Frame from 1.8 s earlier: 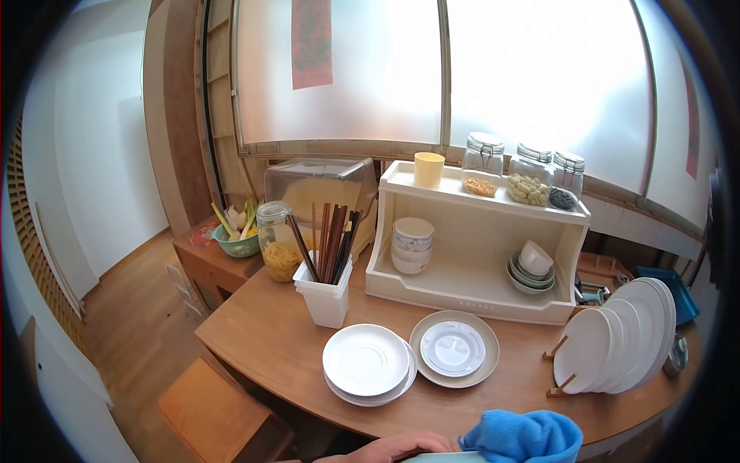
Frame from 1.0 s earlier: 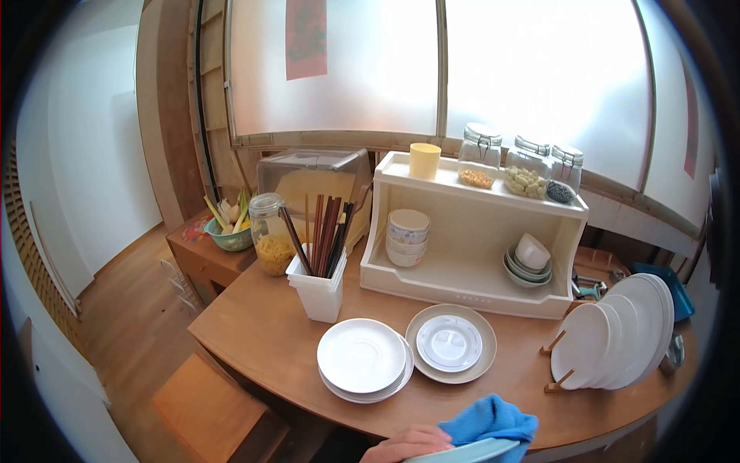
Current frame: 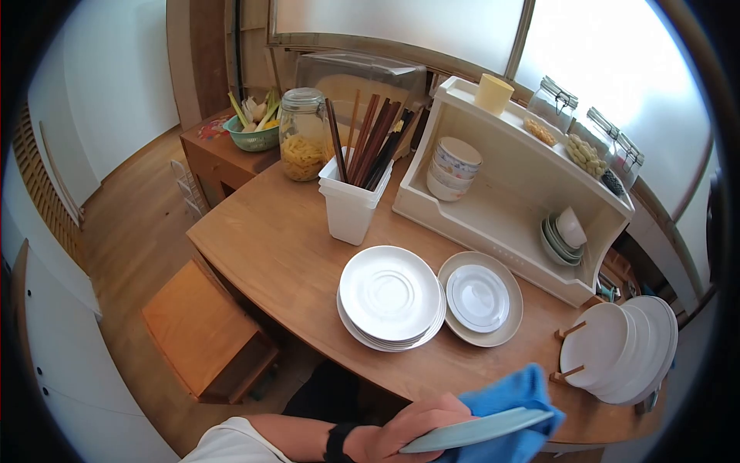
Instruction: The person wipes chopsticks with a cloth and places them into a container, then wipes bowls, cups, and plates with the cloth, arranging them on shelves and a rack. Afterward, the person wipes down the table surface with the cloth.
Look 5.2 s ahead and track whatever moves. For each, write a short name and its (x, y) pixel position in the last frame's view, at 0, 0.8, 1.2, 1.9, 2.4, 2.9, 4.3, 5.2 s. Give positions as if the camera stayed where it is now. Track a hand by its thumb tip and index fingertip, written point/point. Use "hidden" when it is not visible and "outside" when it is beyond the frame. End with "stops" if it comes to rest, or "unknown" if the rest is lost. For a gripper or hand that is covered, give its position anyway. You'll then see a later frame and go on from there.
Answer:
blue cloth: (509, 414) (486, 380) (476, 369) (452, 350) (541, 393) (564, 413) (563, 419) (527, 401)
light blue saucer: (476, 431) (384, 275) (397, 290) stops
small white plate with thin rim line: (478, 297) (478, 297) (478, 297) (478, 297) (478, 297) (480, 313) (529, 442) (505, 426)
left hand: (450, 450)/(474, 426) (350, 272)/(344, 236) (368, 278)/(370, 253) (365, 283)/(362, 262) (446, 312)/(445, 248) (510, 307)/(509, 293) (517, 454)/(543, 441) (473, 446)/(495, 420)
right hand: (551, 441)/(556, 422) (484, 396)/(479, 372) (484, 372)/(474, 344) (420, 359)/(451, 321) (515, 388)/(535, 352) (547, 409)/(562, 372) (523, 420)/(544, 380) (495, 419)/(513, 380)

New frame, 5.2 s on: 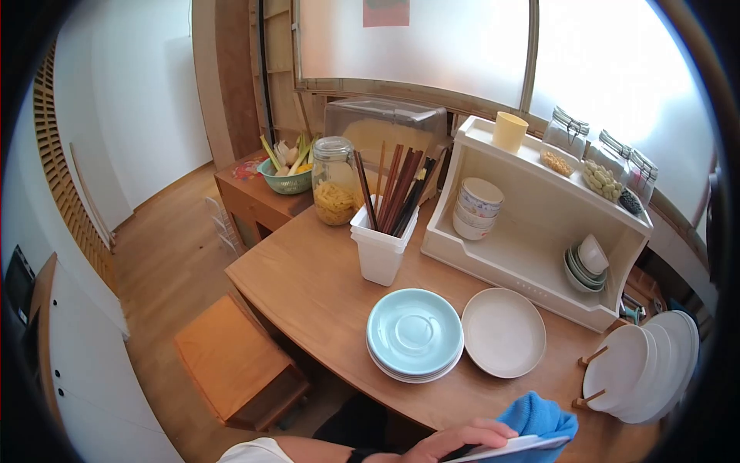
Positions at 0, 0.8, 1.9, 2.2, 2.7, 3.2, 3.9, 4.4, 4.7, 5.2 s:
blue cloth: (536, 425) (550, 438) (542, 431) (465, 432) (484, 432) (505, 414) (522, 453) (495, 457) (562, 404) (541, 337)
small white plate with thin rim line: (515, 448) (494, 443) (474, 405) (481, 397) (452, 397) (421, 426) (458, 435) (416, 320) (412, 322) (407, 322)
left hand: outside/(503, 441) (483, 448)/(502, 433) (445, 407)/(463, 389) (427, 403)/(440, 404) (436, 410)/(450, 399) (447, 425)/(463, 404) (435, 442)/(439, 420) (381, 286)/(392, 276) (384, 287)/(393, 284) (382, 296)/(384, 284)
right hand: (505, 442)/(524, 405) (517, 439)/(528, 419) (515, 439)/(536, 404) (437, 457)/(473, 413) (458, 455)/(500, 412) (500, 414)/(516, 376) (498, 427)/(509, 393) (488, 446)/(506, 421) (563, 390)/(577, 369) (534, 333)/(538, 324)

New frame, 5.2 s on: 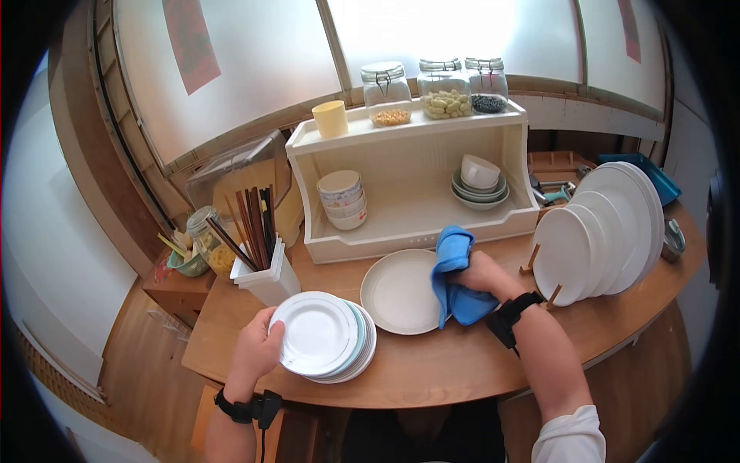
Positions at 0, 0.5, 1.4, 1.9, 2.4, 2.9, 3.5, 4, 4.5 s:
blue cloth: (459, 275) (462, 280) (453, 401) (486, 349) (440, 395) (430, 395) (479, 358) (468, 343) (507, 330)
large beige plate: (406, 292) (416, 290) (426, 355) (396, 359) (391, 346) (419, 341) (403, 393) (457, 383) (467, 399)
left hand: (278, 323)/(280, 311) (286, 324)/(285, 316) (400, 402)/(383, 360) (390, 414)/(366, 369) (368, 413)/(339, 364) (389, 412)/(353, 366) (389, 423)/(380, 378) (406, 461)/(373, 436) (375, 440)/(374, 403)
right hand: (447, 277)/(451, 265) (461, 278)/(467, 267) (417, 415)/(426, 370) (436, 370)/(434, 339) (391, 386)/(391, 358) (391, 416)/(371, 376) (428, 366)/(418, 333) (442, 335)/(451, 320) (431, 370)/(442, 351)

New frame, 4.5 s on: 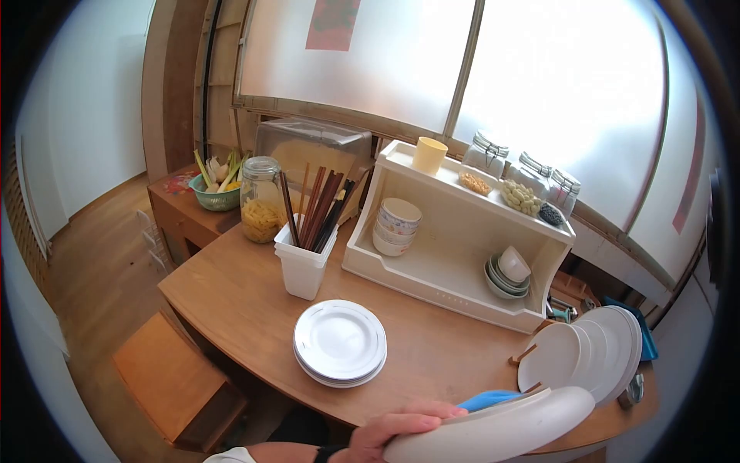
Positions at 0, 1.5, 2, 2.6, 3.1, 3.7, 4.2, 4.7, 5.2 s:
blue cloth: (488, 400) (501, 440) (499, 368) (469, 335) (485, 346) stops
small white plate with thin rim line: (339, 339) (339, 339) (339, 339) (339, 339) (342, 337) (432, 364) (443, 380) (442, 380) (437, 380)
large beige plate: (491, 431) (452, 392) (432, 384) (428, 402) (428, 402) (428, 402) (428, 402) (428, 402) (421, 403)
stack of white plates: (342, 373) (342, 373) (342, 373) (342, 373) (338, 370) (411, 403) (425, 415) (426, 414) (420, 416)
left hand: (415, 450)/(433, 416) (417, 389)/(418, 373) (408, 395)/(404, 382) (285, 378)/(287, 367) (302, 338)/(315, 339) (399, 359)/(405, 361) (419, 370)/(419, 378) (416, 349)/(412, 362) (421, 357)/(412, 368)
right hand: (426, 408)/(442, 396) (493, 417)/(510, 397) (513, 371)/(524, 341) (455, 340)/(446, 312) (362, 324)/(360, 318) (453, 352)/(447, 347) (467, 372)/(461, 365) (502, 391)/(485, 393) (479, 387)/(471, 388)

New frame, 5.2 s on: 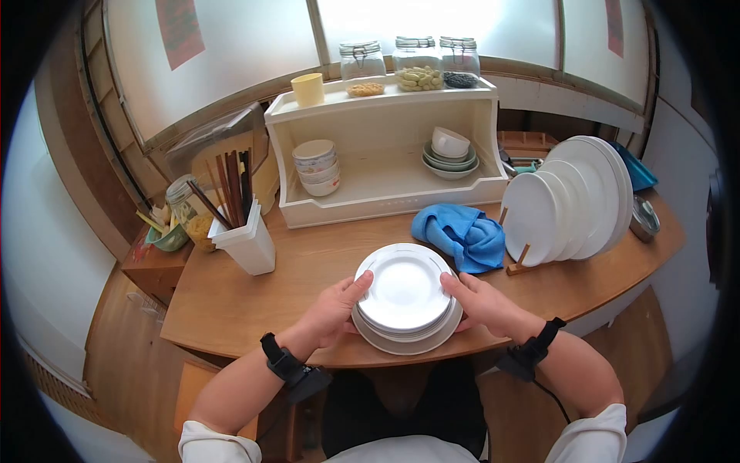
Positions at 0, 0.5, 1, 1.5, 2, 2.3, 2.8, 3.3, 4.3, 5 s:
light blue saucer: hidden (372, 266) (381, 171) (381, 176) (383, 174) (380, 167) stops
small white plate with thin rim line: (404, 286) (373, 221) (377, 146) stops
large beige plate: (407, 316) (380, 267) (384, 177) (384, 183) (385, 182) stops
stack of white plates: (406, 330) (378, 273) (383, 179) (383, 183) (384, 182) (381, 175) stops
left hand: (367, 270)/(376, 285) (333, 207)/(343, 230) (354, 141)/(357, 155) (356, 148)/(359, 161) (358, 150)/(364, 161) (356, 141)/(359, 158) (408, 214)/(392, 200) (398, 265)/(398, 256) (404, 274)/(408, 269) (400, 272)/(403, 262)
right hand: (444, 275)/(453, 280) (413, 202)/(413, 235) (402, 133)/(414, 157) (400, 143)/(405, 166) (404, 143)/(402, 168) (409, 146)/(408, 168) (445, 170)/(448, 175) (450, 168)/(450, 160) (456, 169)/(456, 161) (455, 167)/(448, 158)

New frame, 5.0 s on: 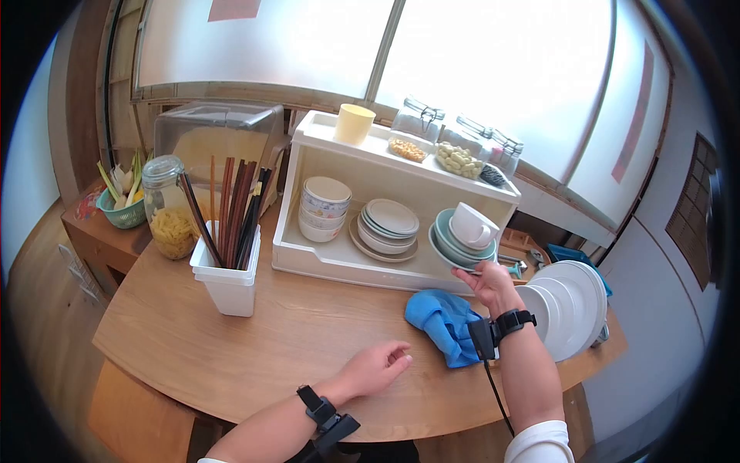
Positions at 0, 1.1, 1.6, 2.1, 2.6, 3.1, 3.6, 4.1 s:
blue cloth: (444, 324) (444, 324) (444, 324) (444, 324) (444, 324) (476, 305) outside (461, 433)
white cup with handle: (473, 226) (398, 342) (397, 332) (431, 348) (394, 419) (365, 411) (433, 446) (456, 431)
stack of green and white bowls: (460, 247) (398, 368) (393, 345) stops
left hand: (409, 361)/(406, 348) (379, 333)/(380, 325) (378, 324)/(376, 317) (411, 344)/(420, 317) (340, 427)/(357, 382) (332, 418)/(314, 369) outside/(390, 430) outside/(401, 412)
right hand: (475, 266)/(468, 254) (417, 386)/(411, 358) (434, 387)/(430, 367) (443, 357)/(441, 330) (466, 355)/(473, 325) (491, 305)/(497, 299) (408, 460)/(387, 441) (443, 457)/(439, 446)

